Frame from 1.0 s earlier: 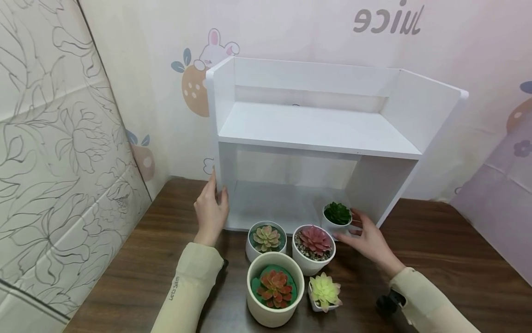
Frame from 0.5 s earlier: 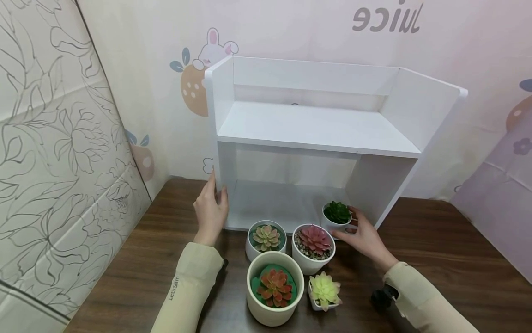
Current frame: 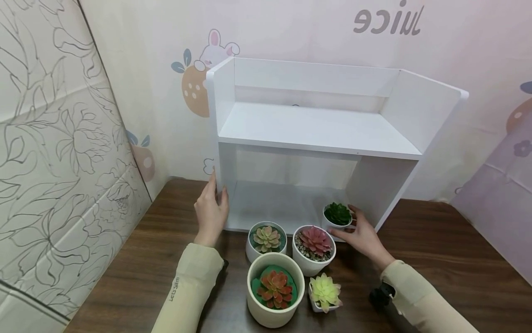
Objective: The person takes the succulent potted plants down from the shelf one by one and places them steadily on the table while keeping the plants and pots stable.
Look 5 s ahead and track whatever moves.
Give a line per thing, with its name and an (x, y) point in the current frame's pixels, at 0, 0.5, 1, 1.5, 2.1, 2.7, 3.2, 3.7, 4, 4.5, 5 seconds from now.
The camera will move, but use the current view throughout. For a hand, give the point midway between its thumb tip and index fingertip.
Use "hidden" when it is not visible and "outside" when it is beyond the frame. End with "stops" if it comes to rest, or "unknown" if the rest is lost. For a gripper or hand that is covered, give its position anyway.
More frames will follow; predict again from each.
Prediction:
dark green succulent in small white pot: (338, 218) (337, 218) (337, 218) (339, 221) (344, 226) (348, 235) (353, 242) (353, 249) (352, 253) (350, 257) (350, 260)
right hand: (349, 218) (348, 216) (348, 217) (350, 220) (354, 225) (359, 234) (363, 240) (363, 248) (362, 253) (360, 257) (359, 260)

